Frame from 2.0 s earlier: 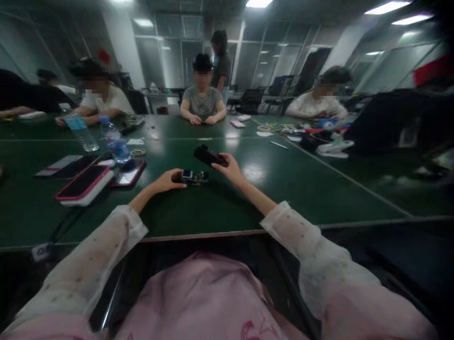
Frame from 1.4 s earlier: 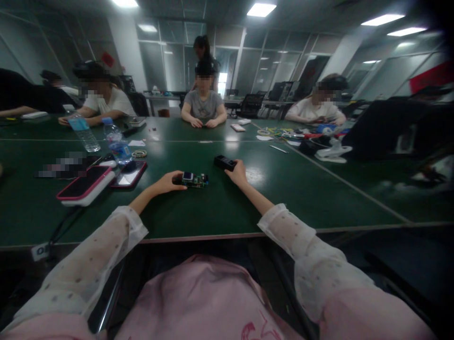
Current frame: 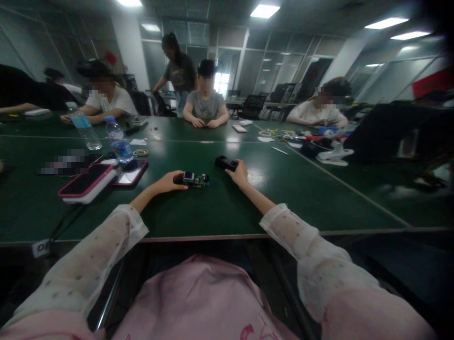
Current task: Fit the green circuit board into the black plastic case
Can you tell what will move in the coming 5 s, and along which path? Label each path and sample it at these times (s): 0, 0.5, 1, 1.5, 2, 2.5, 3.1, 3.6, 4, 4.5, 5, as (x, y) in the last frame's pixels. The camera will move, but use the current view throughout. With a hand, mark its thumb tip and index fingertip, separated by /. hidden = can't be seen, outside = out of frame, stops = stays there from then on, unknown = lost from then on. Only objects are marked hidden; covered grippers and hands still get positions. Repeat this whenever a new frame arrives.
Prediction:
black plastic case cover: (226, 163) (226, 163) (227, 163) (206, 164) (199, 176) (195, 177) (195, 178) (195, 178) (197, 175) (220, 156) (228, 158)
right hand: (227, 170)/(234, 161) (227, 170)/(234, 162) (228, 168)/(234, 161) (209, 173)/(213, 161) (203, 185)/(204, 171) (203, 188)/(203, 174) (203, 188)/(203, 174) (203, 187)/(203, 173) (204, 185)/(205, 172) (221, 163)/(228, 155) (229, 164)/(236, 157)

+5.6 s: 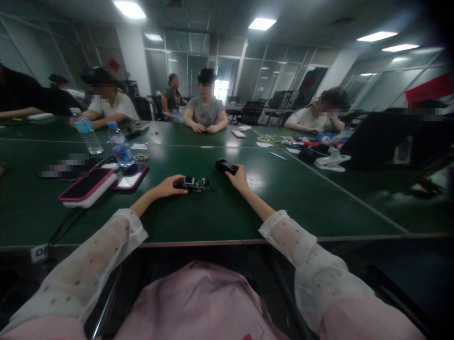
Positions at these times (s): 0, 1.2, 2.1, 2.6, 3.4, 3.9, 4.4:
black plastic case cover: (227, 167) (228, 168) (201, 178) (196, 181) stops
right hand: (227, 172)/(234, 165) (228, 174)/(235, 167) (205, 185)/(206, 172) (203, 190)/(205, 174) (203, 190)/(205, 176) (204, 192)/(205, 179) (204, 191)/(207, 180)

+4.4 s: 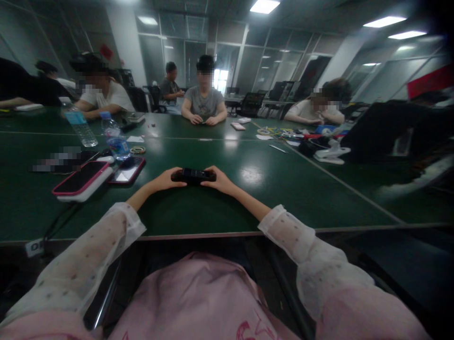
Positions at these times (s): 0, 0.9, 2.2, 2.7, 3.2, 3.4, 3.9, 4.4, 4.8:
black plastic case cover: (194, 175) (195, 175) (228, 156) (229, 158) (231, 160) (231, 160) (231, 160) (218, 157) (202, 168)
right hand: (202, 184)/(205, 173) (203, 184)/(204, 172) (229, 161)/(237, 155) (230, 162)/(239, 157) (231, 166)/(241, 158) (231, 166)/(243, 158) (231, 165)/(239, 160) (219, 164)/(226, 155) (207, 176)/(209, 163)

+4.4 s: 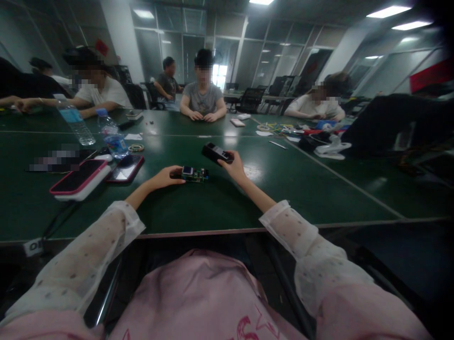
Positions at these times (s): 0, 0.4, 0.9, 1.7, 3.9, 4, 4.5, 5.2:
black plastic case cover: (217, 154) (201, 165) (193, 172) (193, 173) (228, 158) stops
right hand: (219, 160)/(225, 152) (206, 173)/(208, 160) (202, 184)/(203, 167) (202, 183)/(203, 169) (227, 163)/(237, 155) (227, 164)/(239, 155) (227, 164)/(236, 156) (227, 164)/(235, 157)

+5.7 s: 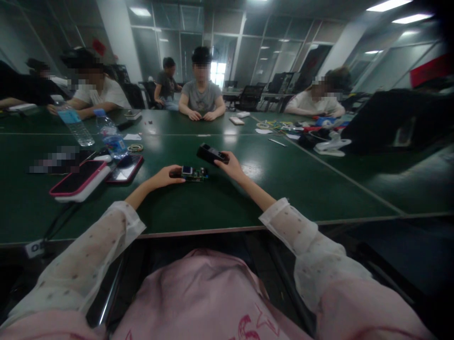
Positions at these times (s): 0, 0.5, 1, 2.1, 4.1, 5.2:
black plastic case cover: (213, 155) (201, 165) (197, 168) (194, 172) (234, 155) (220, 155)
right hand: (216, 162)/(220, 153) (206, 171)/(207, 159) (203, 177)/(203, 163) (203, 180)/(203, 168) (233, 160)/(243, 154) (221, 161)/(226, 153)

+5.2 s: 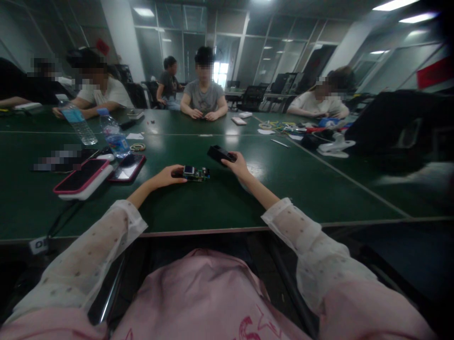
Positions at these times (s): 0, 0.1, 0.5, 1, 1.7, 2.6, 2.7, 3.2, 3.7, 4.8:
black plastic case cover: (222, 155) (214, 156) (202, 165) (195, 171) (195, 171) (197, 162) (198, 161) (201, 155) (202, 155) (216, 149)
green circuit board with screen: (194, 173) (194, 173) (192, 177) hidden hidden hidden hidden hidden hidden (201, 156)
left hand: (186, 181)/(189, 170) (186, 181)/(189, 170) (186, 181)/(188, 170) (187, 181)/(188, 165) (187, 181)/(188, 170) (191, 171)/(191, 162) (192, 169)/(192, 160) (197, 161)/(195, 148) stops
right hand: (223, 161)/(229, 153) (216, 163)/(220, 153) (206, 173)/(206, 160) (203, 181)/(204, 164) (204, 181)/(204, 167) (204, 171)/(204, 159) (205, 169)/(205, 157) (208, 161)/(207, 150) (208, 161)/(207, 149) (219, 153)/(223, 145)

